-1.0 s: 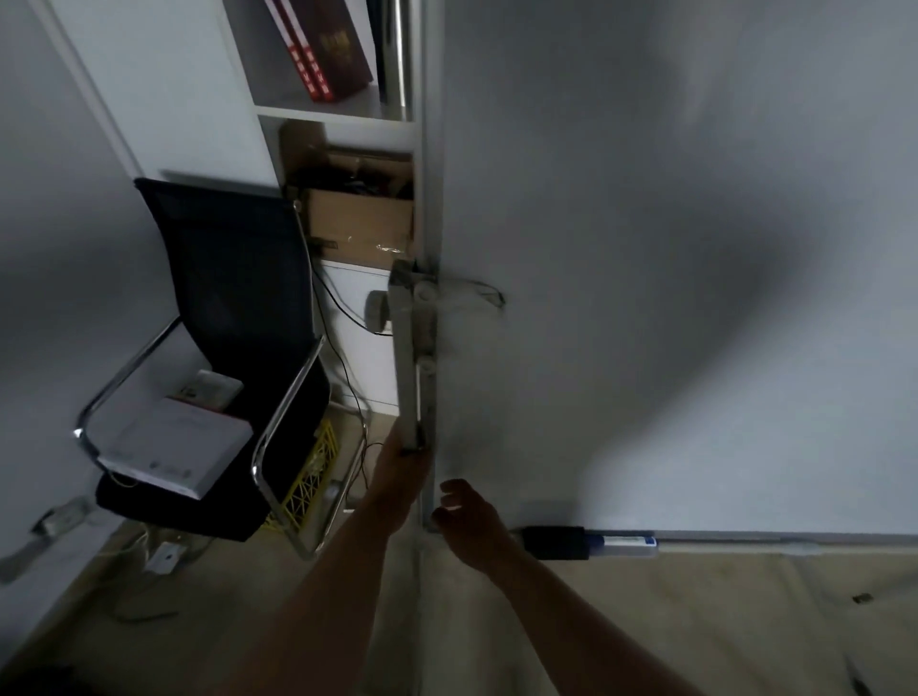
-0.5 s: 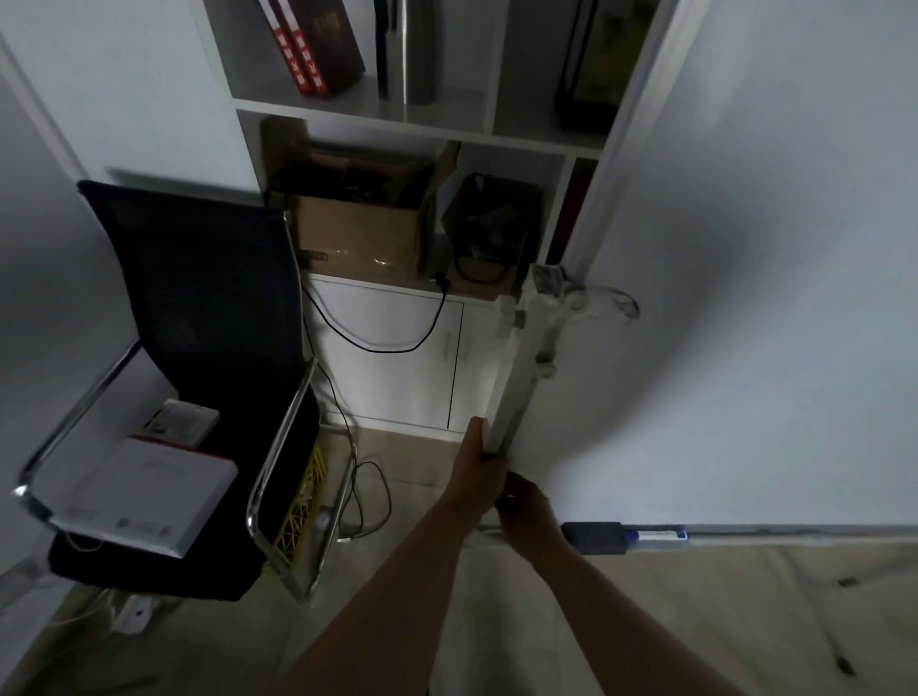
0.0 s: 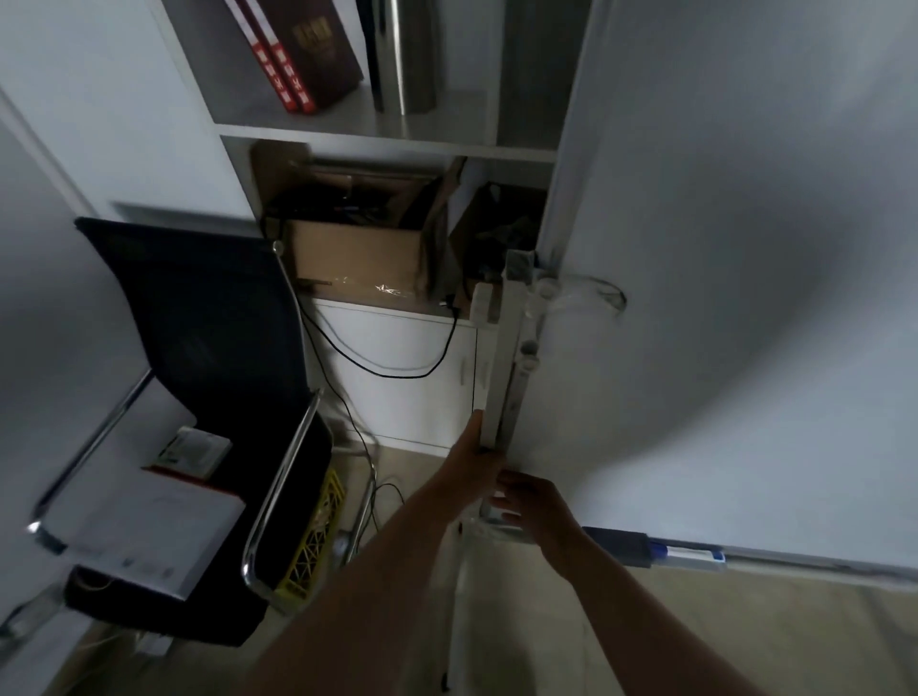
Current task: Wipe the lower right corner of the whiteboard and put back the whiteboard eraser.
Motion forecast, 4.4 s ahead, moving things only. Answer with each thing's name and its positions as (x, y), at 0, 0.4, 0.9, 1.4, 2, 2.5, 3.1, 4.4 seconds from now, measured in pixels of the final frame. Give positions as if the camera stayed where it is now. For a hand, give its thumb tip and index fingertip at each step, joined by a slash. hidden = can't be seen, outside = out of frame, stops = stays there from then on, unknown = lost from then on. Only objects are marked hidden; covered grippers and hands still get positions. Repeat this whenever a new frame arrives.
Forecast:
large whiteboard on a wheeled stand: (746, 287) (721, 274) (796, 233) (833, 258) (833, 258) (833, 258) (833, 258) (913, 373)
left hand: (502, 455)/(510, 425) (509, 411)/(515, 385) (517, 374)/(513, 358) (717, 505)/(711, 515) outside outside outside outside/(909, 535)
right hand: (499, 485)/(485, 481) (509, 447)/(498, 440) (558, 442)/(550, 428) (818, 572)/(808, 550) outside outside outside outside

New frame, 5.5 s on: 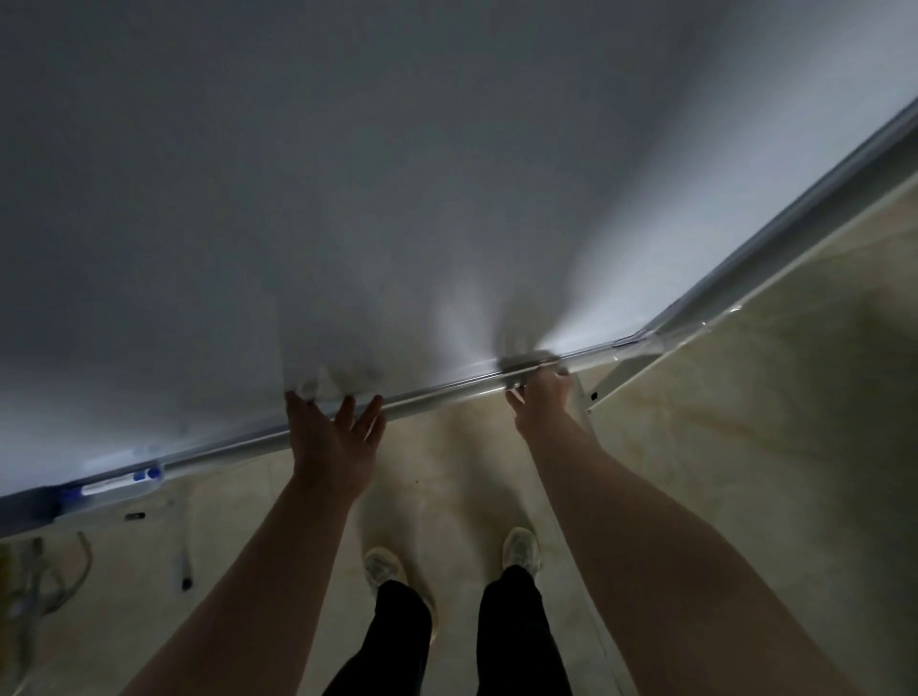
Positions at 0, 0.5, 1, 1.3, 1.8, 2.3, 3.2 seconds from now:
large whiteboard on a wheeled stand: (373, 187) (376, 187) (372, 180) (348, 184) (154, 230) (39, 279) (59, 282)
left hand: (298, 384)/(318, 380) (295, 369)/(318, 363) (294, 361)/(316, 353) (296, 379)/(320, 363) (121, 502)/(178, 478) (61, 503)/(55, 502) (67, 473)/(46, 477)
right hand: (524, 373)/(520, 358) (532, 345)/(550, 335) (534, 327)/(534, 322) (508, 348)/(514, 331) (305, 405)/(303, 406) (280, 412)/(279, 412) (260, 400)/(258, 402)

